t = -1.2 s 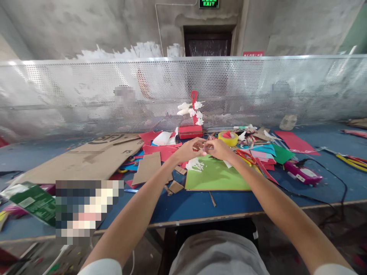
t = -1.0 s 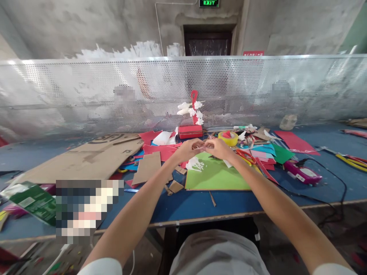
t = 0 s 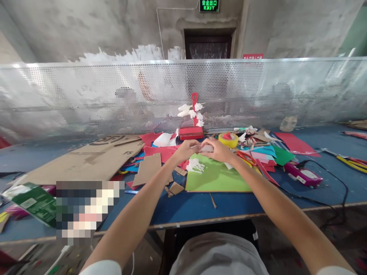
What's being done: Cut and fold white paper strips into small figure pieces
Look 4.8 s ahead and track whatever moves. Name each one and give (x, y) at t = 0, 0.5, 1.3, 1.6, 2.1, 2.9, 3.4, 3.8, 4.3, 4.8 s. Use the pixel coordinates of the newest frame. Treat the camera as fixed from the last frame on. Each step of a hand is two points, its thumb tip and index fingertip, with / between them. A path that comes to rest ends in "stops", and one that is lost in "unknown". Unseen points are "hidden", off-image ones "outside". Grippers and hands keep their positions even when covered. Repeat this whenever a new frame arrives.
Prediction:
right hand: (203, 153)/(202, 148) (205, 148)/(203, 148) (206, 144)/(204, 145) (207, 143)/(206, 144) (207, 146)/(206, 145) (207, 146)/(205, 146) (205, 150)/(204, 147) stops

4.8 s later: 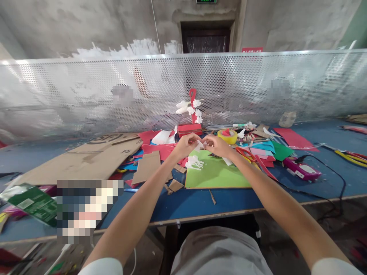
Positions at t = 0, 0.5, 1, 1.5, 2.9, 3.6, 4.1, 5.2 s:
left hand: (199, 143)/(201, 142) (199, 143)/(199, 141) (199, 142)/(203, 140) (197, 143)/(202, 141) (198, 142)/(199, 143) (200, 147)/(199, 150) stops
right hand: (204, 147)/(202, 145) (201, 149)/(203, 150) (202, 146)/(203, 148) (203, 145)/(201, 146) (203, 146)/(203, 147) (202, 154)/(199, 146) (202, 147)/(201, 146) (204, 144)/(201, 144)

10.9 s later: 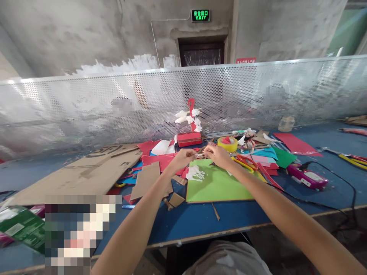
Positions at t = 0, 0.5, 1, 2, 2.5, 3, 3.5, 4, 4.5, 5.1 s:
white paper strip: (200, 154) (201, 155) (193, 160) hidden hidden hidden hidden hidden hidden hidden
white paper strip: (229, 172) (228, 170) (228, 169) (223, 162) (205, 154) (200, 148) (204, 153) stops
left hand: (198, 156)/(198, 158) (200, 158)/(198, 160) (194, 162)/(195, 164) (192, 160)/(193, 162) (205, 155)/(202, 148) (202, 152)/(195, 148) (203, 153)/(203, 152) (204, 153)/(201, 153) (201, 153)/(201, 155) (201, 154)/(200, 156)
right hand: (205, 153)/(204, 154) (204, 151)/(208, 157) (208, 148)/(212, 155) (220, 154)/(216, 151) (205, 151)/(206, 145) (203, 153)/(204, 146) (203, 152)/(205, 146) (204, 151)/(205, 144) (203, 153)/(205, 148) (202, 153)/(204, 152)

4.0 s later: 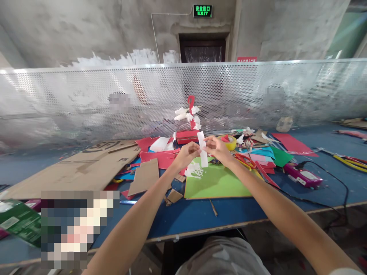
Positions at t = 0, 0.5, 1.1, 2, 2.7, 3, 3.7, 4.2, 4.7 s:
right hand: (203, 148)/(204, 142) (203, 150)/(204, 146) (201, 150)/(203, 149) stops

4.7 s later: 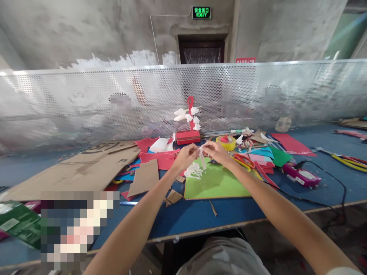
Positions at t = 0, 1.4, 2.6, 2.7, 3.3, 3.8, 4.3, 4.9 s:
white paper strip: (202, 152) (201, 150) (221, 154) (224, 156) (227, 155) (224, 147) stops
white paper strip: hidden hidden (182, 147) (183, 148) (187, 142) (196, 145) (195, 152) (198, 155)
left hand: (201, 150)/(198, 154) (189, 151)/(191, 150) (183, 144)/(183, 144) (183, 145)/(183, 144) (187, 141)/(186, 142) (195, 146)/(195, 147) (196, 152)/(198, 147) (197, 156)/(199, 155)
right hand: (203, 149)/(204, 151) (206, 149)/(208, 149) (222, 151)/(223, 153) (224, 152)/(225, 154) (224, 146)/(225, 146) (202, 148)/(201, 150) (202, 152)/(201, 153) (203, 154)/(202, 154)

